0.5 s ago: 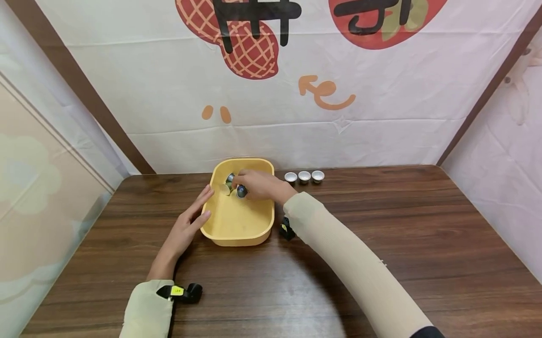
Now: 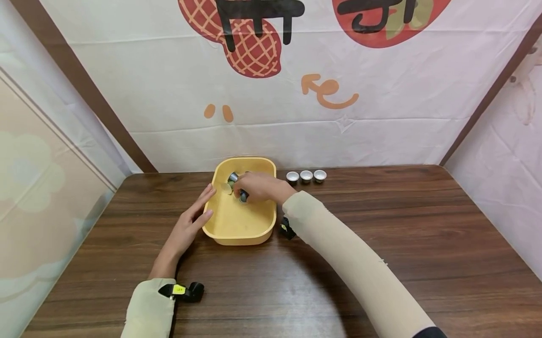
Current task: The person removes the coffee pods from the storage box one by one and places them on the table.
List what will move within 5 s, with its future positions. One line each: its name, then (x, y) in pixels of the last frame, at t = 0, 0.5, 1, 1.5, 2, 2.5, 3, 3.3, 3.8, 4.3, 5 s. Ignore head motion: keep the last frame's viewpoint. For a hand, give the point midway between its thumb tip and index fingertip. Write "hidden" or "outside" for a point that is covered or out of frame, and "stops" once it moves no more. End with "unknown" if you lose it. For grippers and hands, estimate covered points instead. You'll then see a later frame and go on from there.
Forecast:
dark blue coffee pod: (244, 196) (244, 197) (244, 196) (245, 194) (245, 192) (246, 191) (248, 191) (249, 188) (254, 181) (268, 174) (297, 169)
right hand: (232, 198) (232, 200) (228, 196) (230, 199) (230, 198) (230, 194) (232, 195) (233, 193) (241, 184) (256, 176) (287, 172)

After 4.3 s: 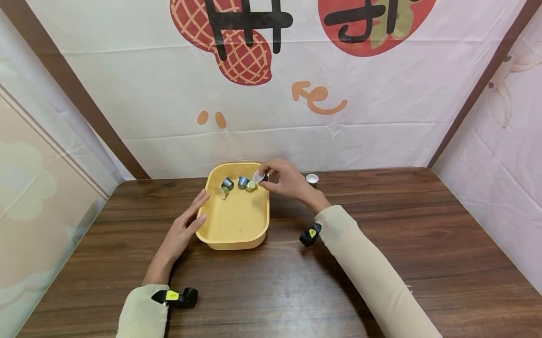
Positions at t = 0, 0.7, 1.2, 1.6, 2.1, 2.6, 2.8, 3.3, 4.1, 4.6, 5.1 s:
dark blue coffee pod: (261, 177) (289, 173) (304, 169) (318, 163) (327, 165) (329, 171) (328, 173) (328, 177) stops
right hand: (249, 180) (279, 176) (293, 172) (307, 166) (316, 168) (316, 173) (316, 175) (316, 179) (315, 181) (312, 181) (316, 174)

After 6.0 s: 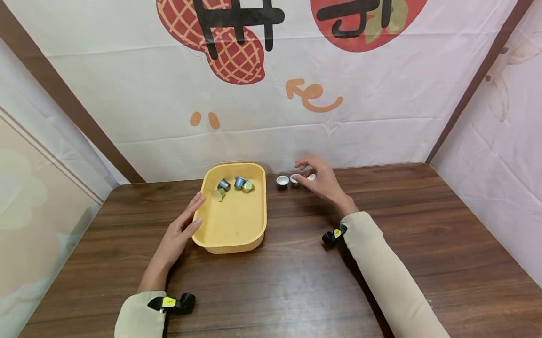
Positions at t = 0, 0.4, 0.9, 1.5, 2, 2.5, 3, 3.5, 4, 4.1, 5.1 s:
green coffee pod: (248, 187) (248, 187) (248, 187) (248, 187) (247, 187) (246, 187) (247, 188) (246, 193) (246, 197) stops
right hand: (285, 172) (263, 171) (242, 177) (234, 187) (233, 193) (233, 191) (234, 192) (232, 195) (237, 197) stops

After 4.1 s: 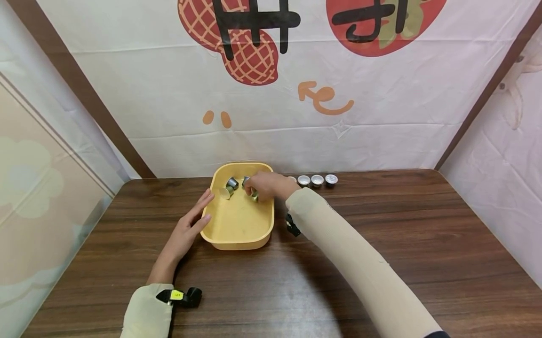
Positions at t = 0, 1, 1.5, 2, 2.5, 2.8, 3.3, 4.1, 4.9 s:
green coffee pod: (254, 195) (257, 197) (254, 199) (252, 197) (252, 196) (251, 194) (253, 193) (270, 188) (295, 187)
right hand: (246, 196) (248, 197) (247, 198) (245, 197) (243, 198) (242, 197) (240, 197) (253, 189) (278, 188)

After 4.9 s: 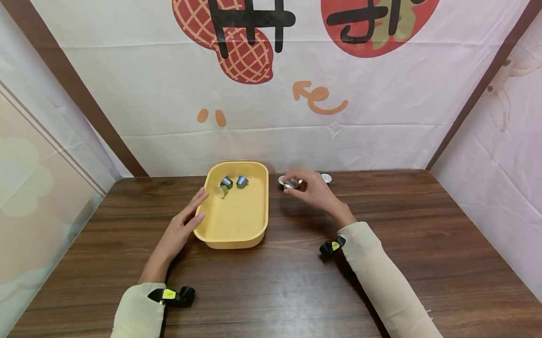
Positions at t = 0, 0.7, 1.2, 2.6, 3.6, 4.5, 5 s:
green coffee pod: (290, 186) (290, 194) (288, 198) stops
right hand: (273, 187) (273, 196) (273, 200) (277, 197) (277, 189) (249, 182) (239, 181)

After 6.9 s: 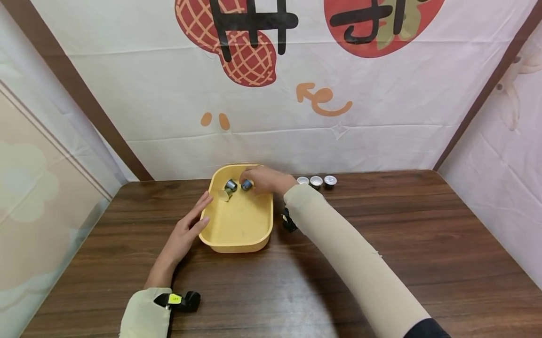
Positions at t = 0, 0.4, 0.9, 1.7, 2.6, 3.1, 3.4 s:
metallic blue coffee pod: (247, 185) (247, 189) (247, 196) (247, 196) (244, 197) (245, 195) (247, 190)
right hand: (236, 186) (237, 186) (236, 193) (233, 195) (231, 203) (232, 201) (233, 194)

